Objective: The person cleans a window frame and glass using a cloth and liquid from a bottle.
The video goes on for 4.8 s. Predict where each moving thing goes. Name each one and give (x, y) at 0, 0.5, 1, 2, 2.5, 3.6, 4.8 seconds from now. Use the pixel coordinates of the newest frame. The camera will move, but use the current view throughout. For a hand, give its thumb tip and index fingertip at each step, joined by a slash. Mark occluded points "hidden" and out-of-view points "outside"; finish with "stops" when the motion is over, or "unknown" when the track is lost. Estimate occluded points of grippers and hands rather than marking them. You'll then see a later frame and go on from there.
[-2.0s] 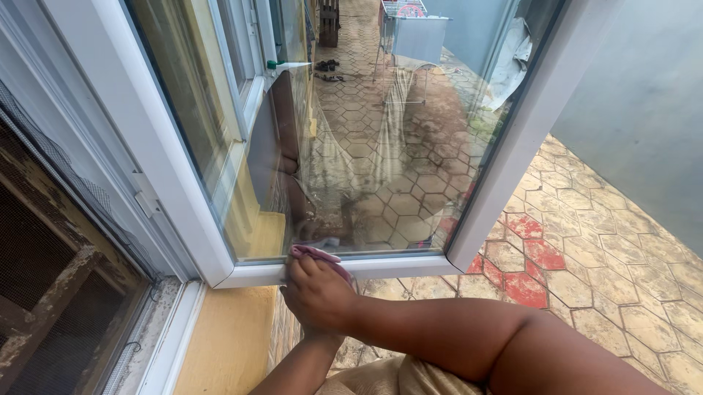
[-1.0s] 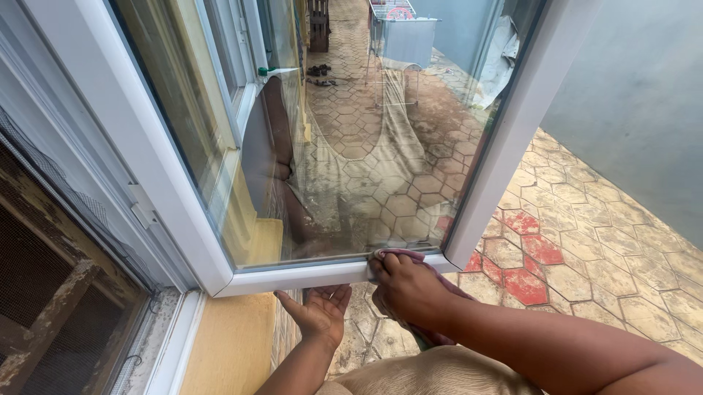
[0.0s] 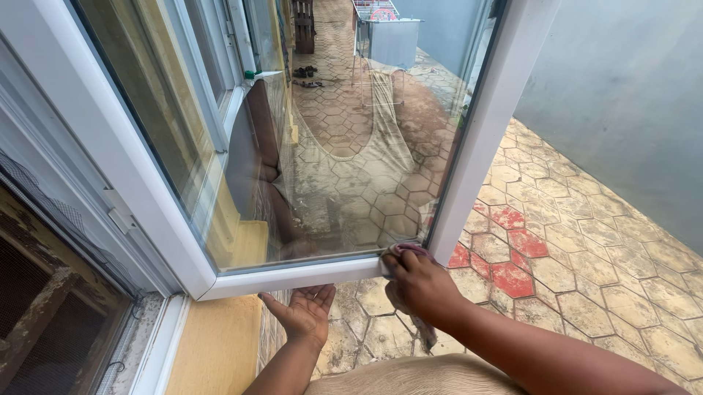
striped purple and white cloth: (406, 261) (384, 271) (347, 272) (445, 308) (308, 326) (229, 320) (232, 295)
left hand: (260, 296)/(315, 276) (261, 298)/(313, 282) (262, 295)/(312, 271) (376, 321)/(399, 301) (277, 315)/(265, 299) (195, 285)/(180, 290) (187, 251)/(177, 252)
right hand: (395, 286)/(388, 256) (374, 294)/(369, 261) (347, 297)/(329, 272) (460, 275)/(441, 263) (458, 267)/(457, 258) (437, 209)/(468, 172) (438, 214)/(463, 179)

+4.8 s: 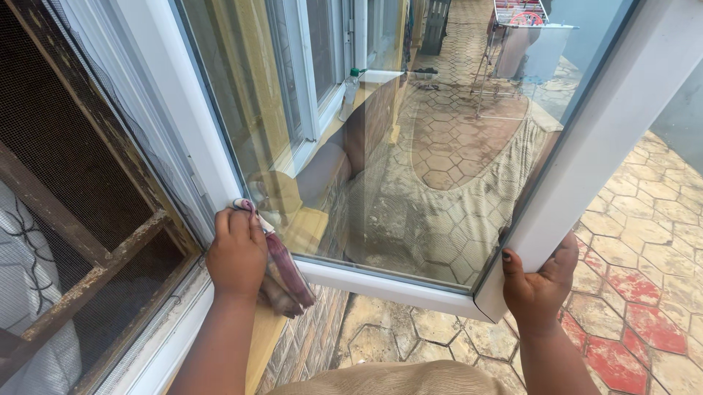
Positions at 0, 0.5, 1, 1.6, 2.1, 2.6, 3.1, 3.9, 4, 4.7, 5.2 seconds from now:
striped purple and white cloth: (280, 267) (276, 295) (246, 290) (295, 274) (295, 296) (287, 309) (287, 320) (282, 302) (289, 300) (354, 303) (354, 332)
left hand: (255, 217)/(248, 215) (266, 253)/(258, 246) (202, 255)/(197, 252) (313, 277)/(286, 258) (280, 262)/(269, 259) (268, 259)/(260, 254) (268, 265)/(262, 252) (269, 258)/(261, 253) (273, 258)/(266, 253) (343, 275)/(340, 270) (360, 306)/(364, 278)

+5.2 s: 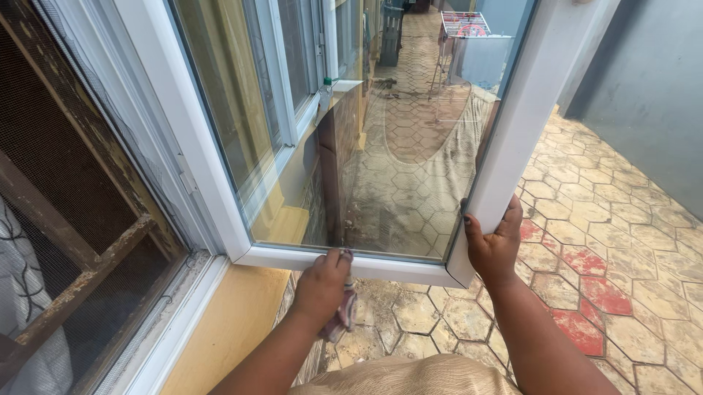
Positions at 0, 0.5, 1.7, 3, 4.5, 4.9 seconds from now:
striped purple and white cloth: (342, 307) (279, 309) (433, 327) (472, 260) (493, 239) (462, 214)
left hand: (345, 284)/(346, 258) (288, 281)/(292, 248) (422, 302)/(431, 296) (373, 261)/(375, 261) stops
right hand: (468, 216)/(499, 190) (466, 217)/(497, 191) (481, 258)/(506, 228) (449, 270)/(446, 247) (485, 250)/(487, 234) (427, 233)/(442, 200)

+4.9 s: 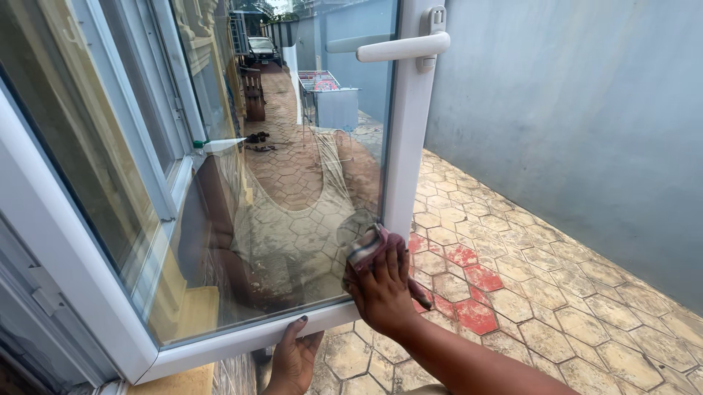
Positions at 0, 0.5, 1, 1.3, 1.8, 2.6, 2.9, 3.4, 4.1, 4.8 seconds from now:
striped purple and white cloth: (376, 250) (387, 98) (382, 224) (392, 113) (388, 282) (377, 343) (377, 341) (343, 364) (337, 359) (328, 363)
left hand: (302, 319)/(302, 318) (301, 320)/(300, 317) (306, 318)/(306, 316) (304, 318)/(304, 315) (308, 319)/(306, 316) (368, 347)/(369, 335) (355, 342)/(349, 329) (322, 322)/(325, 311) (308, 368)/(318, 312) (312, 367)/(307, 337)
right hand: (350, 278)/(356, 243) (361, 152)/(382, 100) (362, 252)/(372, 215) (362, 164)/(383, 114) (380, 318)/(376, 284) (389, 329)/(380, 312) (408, 297)/(392, 292) (377, 343)/(357, 305) (355, 317)/(353, 294) (341, 321)/(348, 309)

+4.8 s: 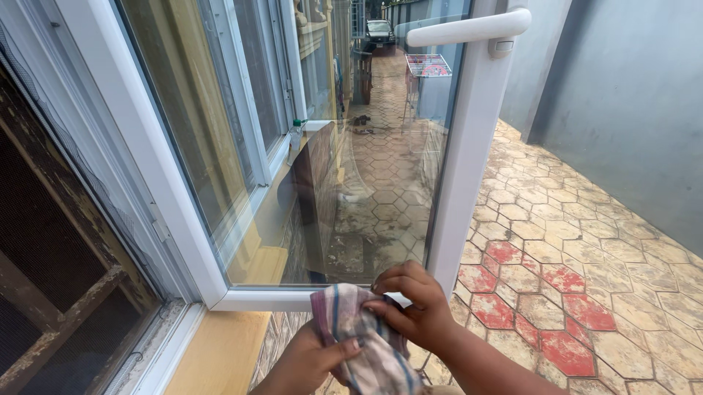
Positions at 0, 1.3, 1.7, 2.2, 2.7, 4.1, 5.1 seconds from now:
striped purple and white cloth: (360, 335) (290, 14) (382, 132) (338, 70) (380, 148) (177, 98) (330, 45)
left hand: (346, 334)/(349, 307) (329, 66)/(342, 44) (408, 173)/(422, 154) (364, 117)/(376, 95) (389, 171)/(411, 163) (236, 121)/(222, 86) (384, 86)/(396, 39)
right hand: (379, 300)/(388, 290) (456, 211)/(464, 186) (456, 208)/(464, 185) (456, 210)/(465, 188) (456, 208)/(464, 189) (451, 210)/(461, 191) (455, 207)/(464, 187)

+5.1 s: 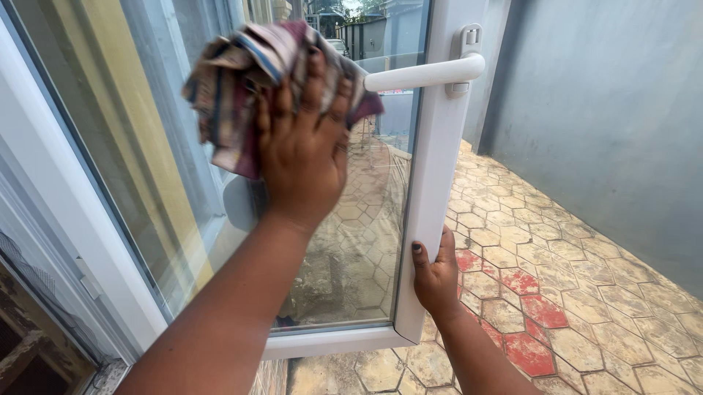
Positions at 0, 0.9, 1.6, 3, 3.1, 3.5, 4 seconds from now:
striped purple and white cloth: (275, 88) (358, 140) (347, 297) (112, 289) (38, 282) (37, 199) outside
left hand: (336, 128)/(345, 83) (393, 178)/(416, 147) (347, 323)/(366, 314) (83, 304)/(63, 278) (45, 289)/(21, 263) (99, 208)/(76, 172) outside
right hand: (418, 245)/(425, 221) (450, 262)/(431, 223) (450, 261)/(431, 225) (427, 257)/(416, 231) (426, 257)/(416, 231) (425, 257)/(419, 233) (423, 259)/(418, 237)

